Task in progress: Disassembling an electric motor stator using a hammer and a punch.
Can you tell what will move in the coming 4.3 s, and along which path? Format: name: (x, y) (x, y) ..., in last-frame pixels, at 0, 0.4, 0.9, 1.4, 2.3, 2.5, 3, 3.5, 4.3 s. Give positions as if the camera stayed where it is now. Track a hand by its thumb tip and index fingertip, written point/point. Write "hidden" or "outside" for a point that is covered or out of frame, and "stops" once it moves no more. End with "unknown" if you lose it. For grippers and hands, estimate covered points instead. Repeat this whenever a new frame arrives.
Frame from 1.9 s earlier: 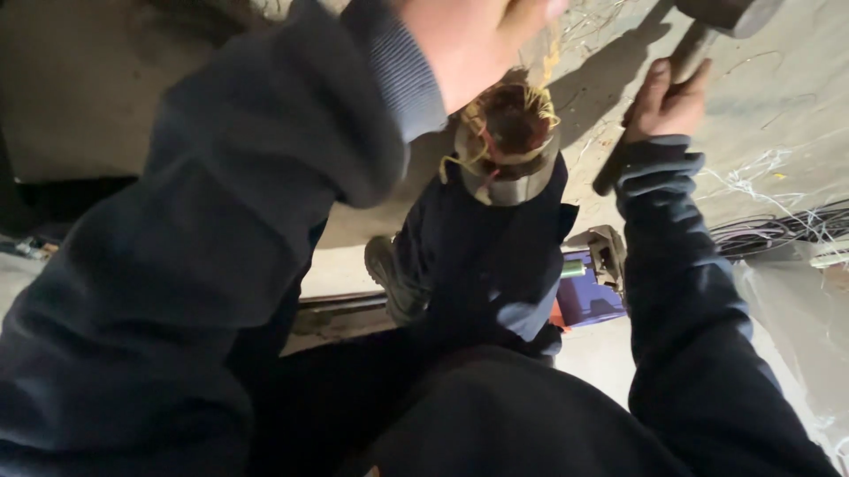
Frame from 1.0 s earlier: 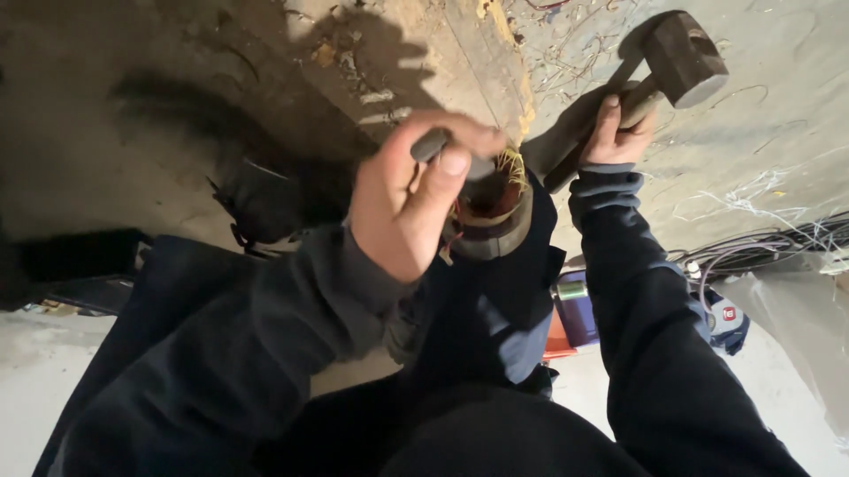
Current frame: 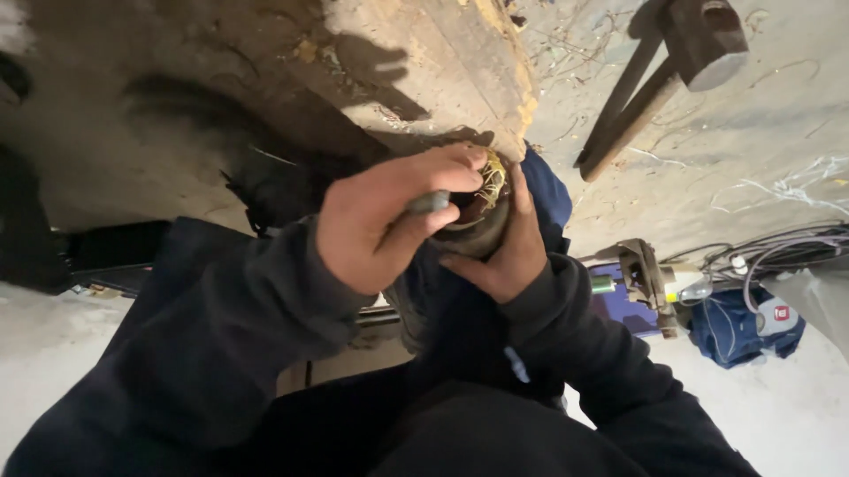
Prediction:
club hammer with wooden handle: (674, 73) (674, 73) (674, 73) (674, 73) (674, 73) (674, 73) (674, 73) (658, 77) (588, 323)
gray steel punch: (430, 203) (429, 211) (457, 215) (429, 170) (448, 213) (472, 235) (466, 249) (461, 249) (467, 216)
motor stator with copper windings: (474, 205) (469, 196) (466, 193) (465, 196) (462, 195) (459, 190) (457, 203) (459, 248) (452, 239)
left hand: (446, 202)/(465, 166) (440, 212)/(459, 194) (467, 215)/(480, 190) (451, 186)/(457, 165) (451, 213)/(465, 183) (461, 227)/(482, 203) (474, 229)/(478, 222) (476, 239)/(471, 233) (478, 215)/(476, 206)
right hand: (445, 262)/(520, 162) (448, 262)/(525, 160) (447, 259)/(517, 157) (447, 259)/(517, 158) (441, 267)/(515, 161) (442, 261)/(514, 160) (438, 261)/(512, 165) (596, 116)/(642, 88) (558, 313)/(597, 306)

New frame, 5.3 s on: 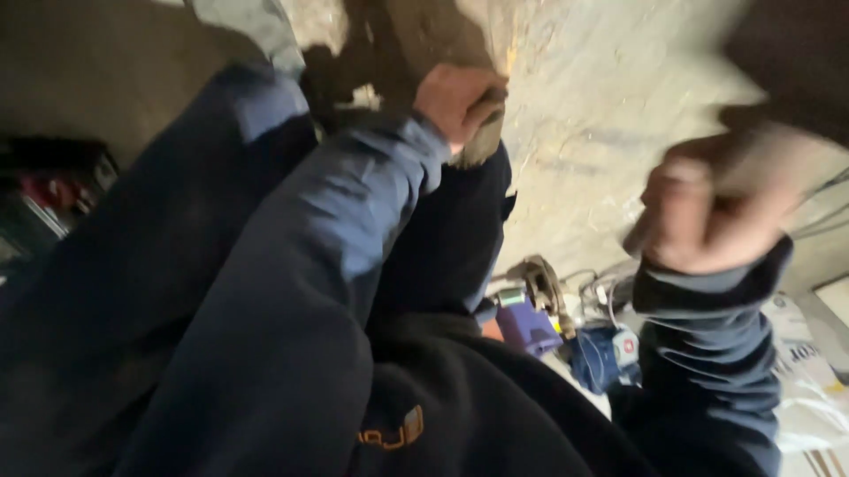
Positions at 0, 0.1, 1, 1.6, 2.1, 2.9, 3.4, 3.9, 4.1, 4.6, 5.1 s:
club hammer with wooden handle: (769, 126) (747, 166) (723, 160) (640, 89) (796, 117) (641, 96) (605, 133) (598, 142) (600, 139) (598, 137) (599, 122)
gray steel punch: (492, 97) (492, 104) (496, 98) (496, 85) (497, 98) (496, 93) (501, 64) (509, 30) (531, 69) (526, 85) (522, 96)
motor stator with copper windings: (475, 125) (476, 133) (477, 128) (478, 123) (480, 131) (474, 119) (500, 128) (500, 128) (500, 128) (500, 128) (494, 120)
left hand: (498, 110)/(503, 92) (496, 112)/(502, 93) (501, 107)/(507, 87) (499, 99)/(493, 88) (497, 105)/(500, 91) (500, 102)/(501, 96) (504, 59)/(513, 57) (526, 36)/(530, 28) (537, 78)/(552, 58) (532, 91)/(543, 76) (526, 98)/(530, 82)
right hand: (673, 162)/(680, 143) (643, 182)/(661, 146) (580, 171)/(601, 150) (597, 160)/(618, 143) (706, 153)/(680, 156) (612, 156)/(626, 145) (583, 160)/(576, 165) (572, 165)/(572, 172) (575, 162)/(575, 169) (573, 161)/(572, 170) (577, 154)/(577, 165)

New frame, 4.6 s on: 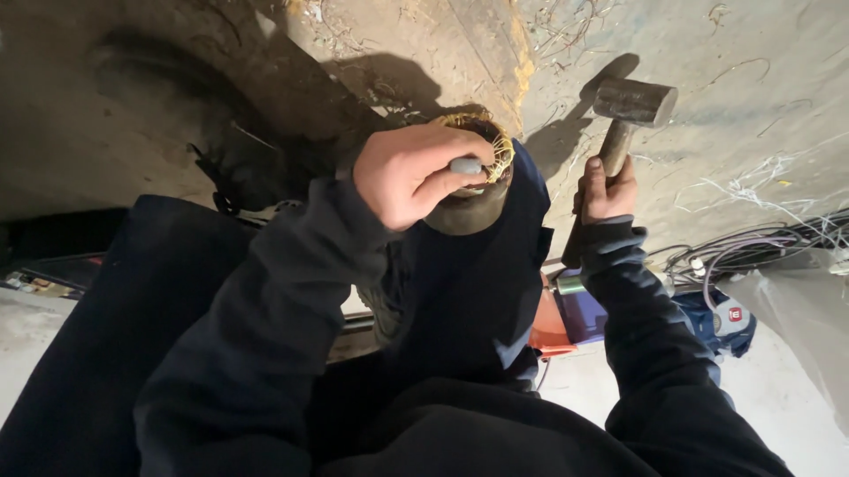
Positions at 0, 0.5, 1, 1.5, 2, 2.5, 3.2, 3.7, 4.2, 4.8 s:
club hammer with wooden handle: (621, 131) (615, 123) (523, 192) (548, 177) (615, 229) (616, 235) (604, 128) (596, 130) stops
gray steel punch: (466, 166) (475, 161) (470, 159) (466, 158) (469, 157) (465, 180) (302, 134) (395, 190) (416, 183) (439, 175)
motor stator with copper windings: (468, 176) (460, 172) (458, 181) (458, 184) (459, 183) (460, 191) (445, 196) (445, 196) (449, 189) (444, 181)
left hand: (475, 172)/(486, 150) (481, 160)/(481, 143) (463, 173)/(482, 136) (472, 168)/(474, 143) (479, 173)/(478, 149) (471, 176)/(477, 158) (313, 156)/(350, 136) (419, 184)/(423, 159) (452, 251)/(448, 189) (448, 179)/(460, 148)
right hand: (594, 158)/(598, 163) (593, 158)/(597, 167) (539, 243)/(563, 218) (556, 241)/(583, 209) (585, 265)/(600, 255) (575, 265)/(595, 227) (591, 157)/(578, 164) (576, 164)/(579, 168) (577, 160)/(580, 166) (571, 159)/(580, 163)

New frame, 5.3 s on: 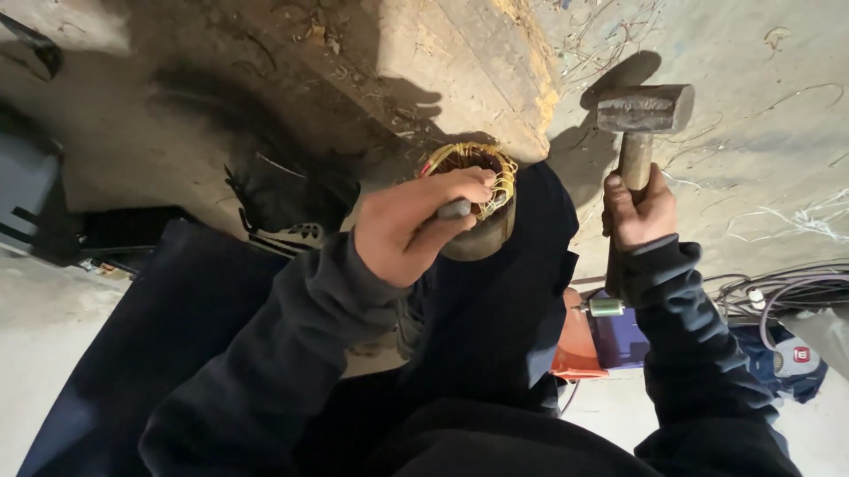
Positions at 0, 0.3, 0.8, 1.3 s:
club hammer with wooden handle: (638, 140) (639, 141) (634, 134) (522, 275)
gray steel punch: (455, 208) (458, 196) (490, 224) hidden
motor stator with copper windings: (471, 201) (471, 201) (466, 199) (446, 235)
left hand: (465, 213)/(479, 186) (466, 204)/(479, 174) (479, 219)/(501, 197) (470, 237)/(483, 219)
right hand: (610, 176)/(619, 178) (611, 175)/(621, 179) (607, 179)/(619, 182) (534, 303)/(555, 280)

